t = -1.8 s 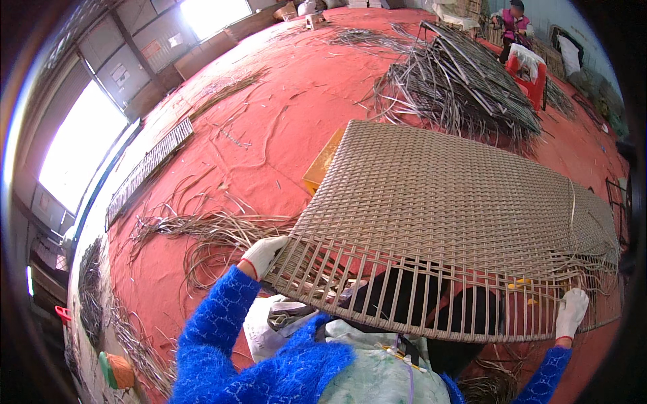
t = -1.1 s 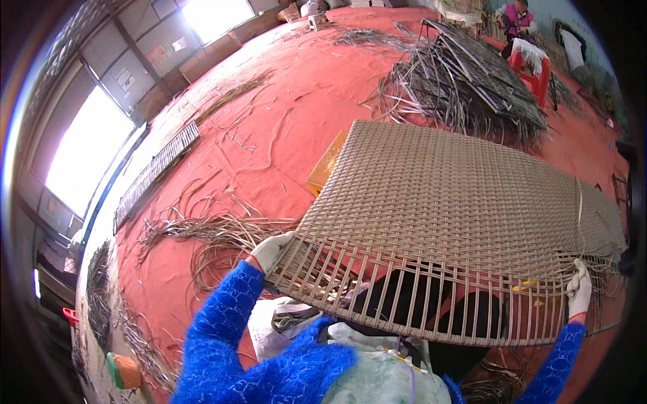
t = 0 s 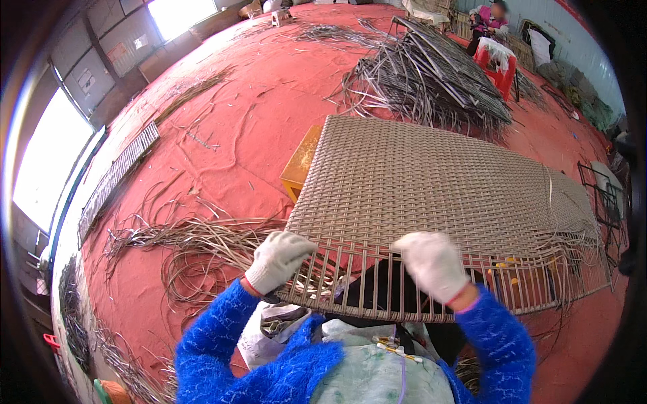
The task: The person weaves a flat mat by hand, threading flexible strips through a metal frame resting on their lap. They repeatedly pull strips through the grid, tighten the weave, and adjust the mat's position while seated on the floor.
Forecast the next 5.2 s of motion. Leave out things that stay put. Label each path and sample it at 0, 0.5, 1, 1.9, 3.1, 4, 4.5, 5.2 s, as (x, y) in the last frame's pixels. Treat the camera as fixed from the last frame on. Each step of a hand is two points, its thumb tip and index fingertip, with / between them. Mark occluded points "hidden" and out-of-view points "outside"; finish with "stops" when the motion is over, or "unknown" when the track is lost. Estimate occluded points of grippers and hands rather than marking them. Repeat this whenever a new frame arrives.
woven rattan panel on metal frame: (435, 212) (430, 209) (431, 205) (438, 205) (464, 210) (474, 215) (476, 216) (481, 218)
left hand: (305, 253)/(310, 244) (319, 265)/(323, 256) (320, 258)/(325, 244) (342, 249)/(343, 236) (397, 250)/(397, 238) (446, 259)/(447, 248) (447, 256)/(446, 248) (477, 264)/(479, 252)
right hand: (416, 253)/(409, 247) (351, 267)/(360, 268) (354, 261)/(361, 260) (356, 251)/(358, 248) (410, 253)/(412, 243) (459, 256)/(461, 257) (485, 270)/(488, 273) (498, 256)/(497, 258)

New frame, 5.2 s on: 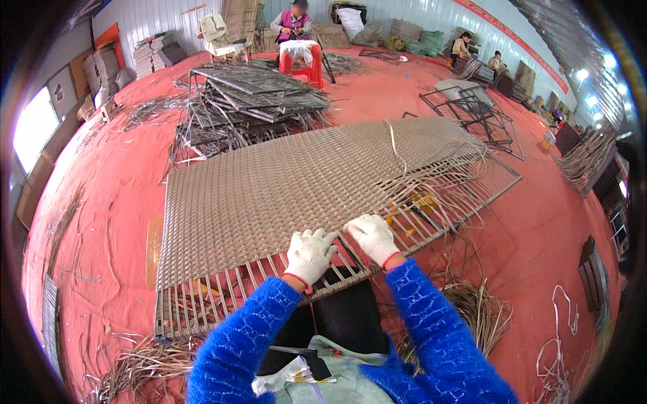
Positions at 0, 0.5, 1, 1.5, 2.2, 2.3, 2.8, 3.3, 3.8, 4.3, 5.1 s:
woven rattan panel on metal frame: (313, 208) (313, 207) (313, 209) (288, 214) (273, 227) (273, 226) (269, 228) (264, 228) (264, 229) (270, 227) (274, 227)
left hand: (336, 247)/(332, 236) (334, 248)/(332, 238) (275, 290)/(275, 276) (265, 323)/(267, 308) (268, 331)/(270, 317) (208, 326)/(205, 313) (201, 318)/(207, 310) (204, 317)/(211, 310) (208, 320)/(216, 315) (204, 319)/(212, 317) (197, 319)/(205, 313)
right hand: (352, 227)/(355, 228) (375, 219)/(381, 222) (389, 212)/(395, 213) (376, 221)/(381, 222) (300, 246)/(311, 246) (303, 244)/(311, 242) (311, 250)/(306, 237) (310, 250)/(308, 240) (307, 249)/(308, 243) stops

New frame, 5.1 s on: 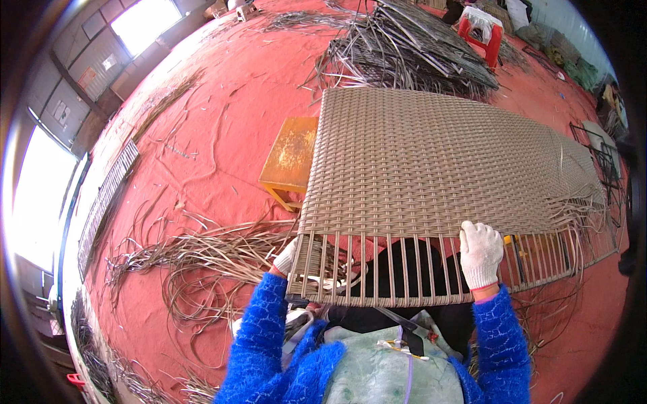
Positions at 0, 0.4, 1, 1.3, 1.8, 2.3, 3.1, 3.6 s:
woven rattan panel on metal frame: (439, 188) (436, 190) (433, 190) (434, 191) (468, 188) (465, 186) (443, 184) (452, 186)
thin tan rattan strip: hidden hidden hidden hidden hidden hidden (295, 244) (268, 208)
left hand: (298, 239)/(310, 237) (301, 240)/(313, 237) (306, 242)/(318, 241) (308, 242)/(320, 240) (314, 227)/(324, 226) (309, 229)/(320, 228) (288, 246)/(289, 246) (253, 187)/(252, 186)
right hand: (462, 230)/(469, 228) (463, 230)/(469, 227) (464, 231)/(469, 227) (463, 230)/(468, 227) (462, 232)/(465, 235) (463, 231)/(467, 233) (466, 223)/(472, 221) (452, 227)/(455, 220)

